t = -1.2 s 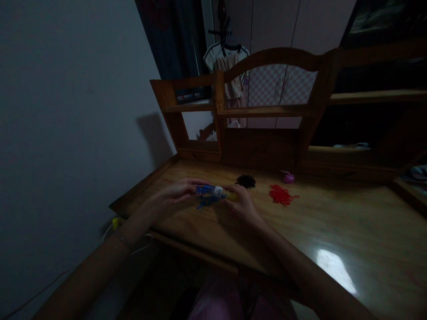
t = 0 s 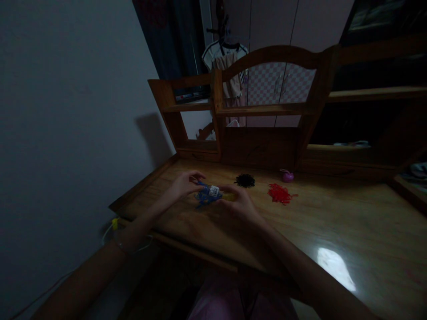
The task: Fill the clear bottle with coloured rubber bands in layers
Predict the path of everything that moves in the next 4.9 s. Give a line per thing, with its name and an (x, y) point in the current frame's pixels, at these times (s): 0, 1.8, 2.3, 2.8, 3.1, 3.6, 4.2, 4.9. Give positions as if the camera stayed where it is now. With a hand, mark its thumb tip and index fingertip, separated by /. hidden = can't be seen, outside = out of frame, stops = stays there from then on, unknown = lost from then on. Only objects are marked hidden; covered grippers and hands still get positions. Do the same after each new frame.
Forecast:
clear bottle: (218, 193) (228, 183) (228, 183) (226, 183) (222, 191) (223, 190) stops
bunch of blue rubber bands: (208, 199) (213, 197) (213, 198) (204, 188) (203, 186) (208, 184) stops
left hand: (207, 187)/(206, 180) (214, 203)/(222, 195) (211, 202)/(215, 199) (204, 191)/(207, 188) (203, 189)/(205, 186) (207, 185)/(208, 182) (206, 182)/(213, 179) (209, 177)/(209, 175)
right hand: (220, 202)/(219, 188) (230, 187)/(229, 177) (230, 188)/(229, 177) (226, 192)/(227, 180) (222, 199)/(222, 187) (223, 197)/(223, 185) stops

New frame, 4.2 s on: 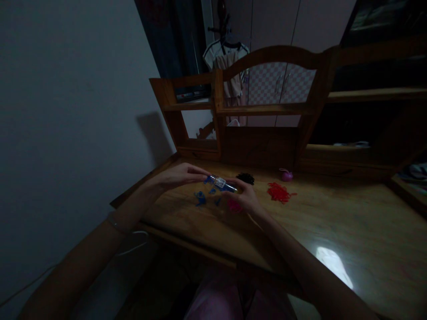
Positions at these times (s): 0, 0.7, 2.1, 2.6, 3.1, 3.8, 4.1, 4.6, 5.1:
bunch of blue rubber bands: (201, 198) (201, 198) (202, 199) (201, 195) (200, 190) (203, 174) (201, 177) (207, 185) (205, 183)
left hand: (206, 180)/(213, 177) (209, 175)/(209, 173) (200, 204)/(206, 198) unknown

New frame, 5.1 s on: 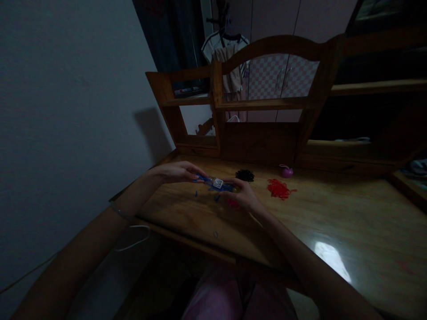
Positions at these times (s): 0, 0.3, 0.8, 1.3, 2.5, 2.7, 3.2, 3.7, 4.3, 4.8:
clear bottle: (222, 186) (222, 186) (222, 184) (223, 182) (227, 176) (227, 176) stops
small bunch of blue rubber bands: (212, 188) (212, 188) (212, 188) (212, 188) (212, 188) (212, 187) (216, 193) (217, 190) (213, 184) (212, 168)
left hand: (199, 181)/(208, 179) (201, 180)/(208, 178) (210, 174)/(209, 174) (205, 174)/(210, 171) (211, 181)/(211, 181) (212, 187)/(217, 185) (214, 202)/(224, 191) (218, 196)/(221, 194) (213, 189)/(216, 188) (213, 169)/(214, 168)
right hand: (222, 193)/(222, 182) (222, 193)/(221, 182) (221, 192)/(221, 180) (222, 191)/(222, 180) (229, 181)/(229, 171) (230, 182)/(230, 171) (229, 181)/(229, 171) (230, 182)/(229, 171) (230, 182)/(230, 172) (226, 186)/(227, 175)

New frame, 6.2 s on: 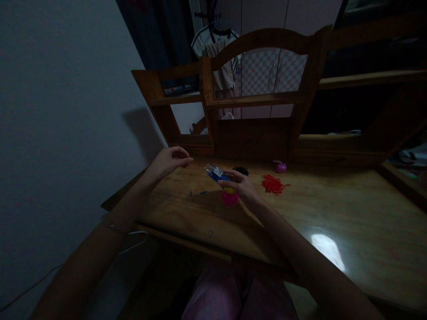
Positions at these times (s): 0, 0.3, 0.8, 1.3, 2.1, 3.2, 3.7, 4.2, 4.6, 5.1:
single blue rubber band: (211, 233) (211, 233) (210, 215) hidden hidden hidden hidden hidden hidden hidden
left hand: (196, 160)/(191, 159) (210, 221)/(212, 216) (210, 212)/(209, 216) (204, 193)/(206, 192) (188, 188)/(190, 186) (194, 191)/(194, 189) (218, 197)/(223, 193) unknown
right hand: (220, 183)/(221, 172) (229, 174)/(227, 167) (230, 174)/(228, 168) (230, 173)/(228, 169) (230, 174)/(228, 168) (230, 174)/(228, 168) (230, 174)/(227, 168) (231, 173)/(228, 168) (226, 177)/(225, 170) (222, 183)/(221, 174)

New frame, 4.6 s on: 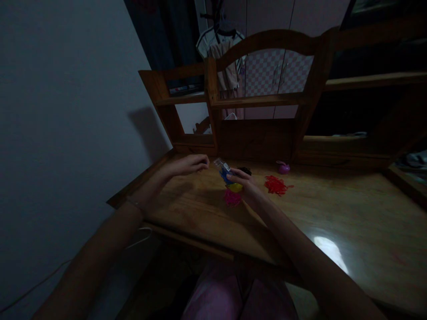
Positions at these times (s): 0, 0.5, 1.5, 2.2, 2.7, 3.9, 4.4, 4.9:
clear bottle: (227, 175) (223, 178) (230, 172) (239, 165) (246, 164) (262, 158) (258, 162) (251, 163)
bunch of black rubber bands: (246, 171) (246, 171) (246, 171) (246, 171) (246, 171) (245, 172) (240, 170) (238, 165)
left hand: (208, 169)/(209, 170) (212, 170)/(211, 170) (207, 147)/(202, 149) (223, 155)/(223, 160) (228, 163)/(228, 166) (243, 175)/(246, 174) (239, 168)/(240, 167) (238, 165)/(238, 163)
right hand: (228, 177)/(228, 170) (224, 183)/(224, 174) (235, 169)/(227, 170) (236, 172)/(240, 162) (246, 167)/(247, 157) (264, 164)/(258, 157) (262, 168)/(254, 161) (255, 170)/(247, 161)

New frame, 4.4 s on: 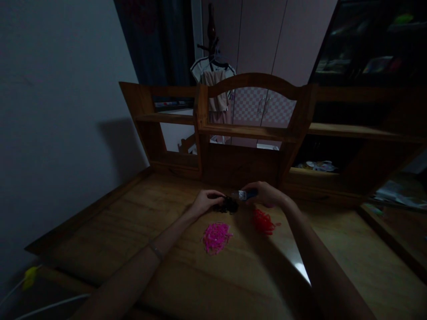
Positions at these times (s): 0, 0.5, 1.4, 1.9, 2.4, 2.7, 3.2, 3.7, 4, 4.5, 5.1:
clear bottle: (245, 195) (238, 195) (231, 194) (233, 190) (232, 190) (232, 190) (235, 190) (234, 191) (242, 187) (239, 191) (238, 198)
bunch of black rubber bands: (225, 202) (224, 197) (218, 190) (220, 186) (220, 188) (221, 188) (223, 188) (226, 189) (234, 186) (232, 189) hidden
left hand: (224, 199)/(225, 196) (224, 197)/(224, 193) (218, 190)/(215, 187) (217, 187)/(219, 183) (217, 188)/(216, 184) (218, 188)/(218, 184) (218, 189)/(219, 184) (214, 187)/(212, 183) (219, 215)/(217, 197) (220, 209)/(225, 207) (218, 206)/(221, 203)
right hand: (249, 202)/(241, 193) (242, 204)/(234, 192) (231, 203)/(227, 191) (232, 199)/(229, 187) (232, 201)/(227, 188) (232, 200)/(227, 188) (236, 199)/(231, 187) (237, 201)/(232, 189) (245, 197)/(240, 186) (243, 200)/(237, 189) (242, 207)/(235, 196)

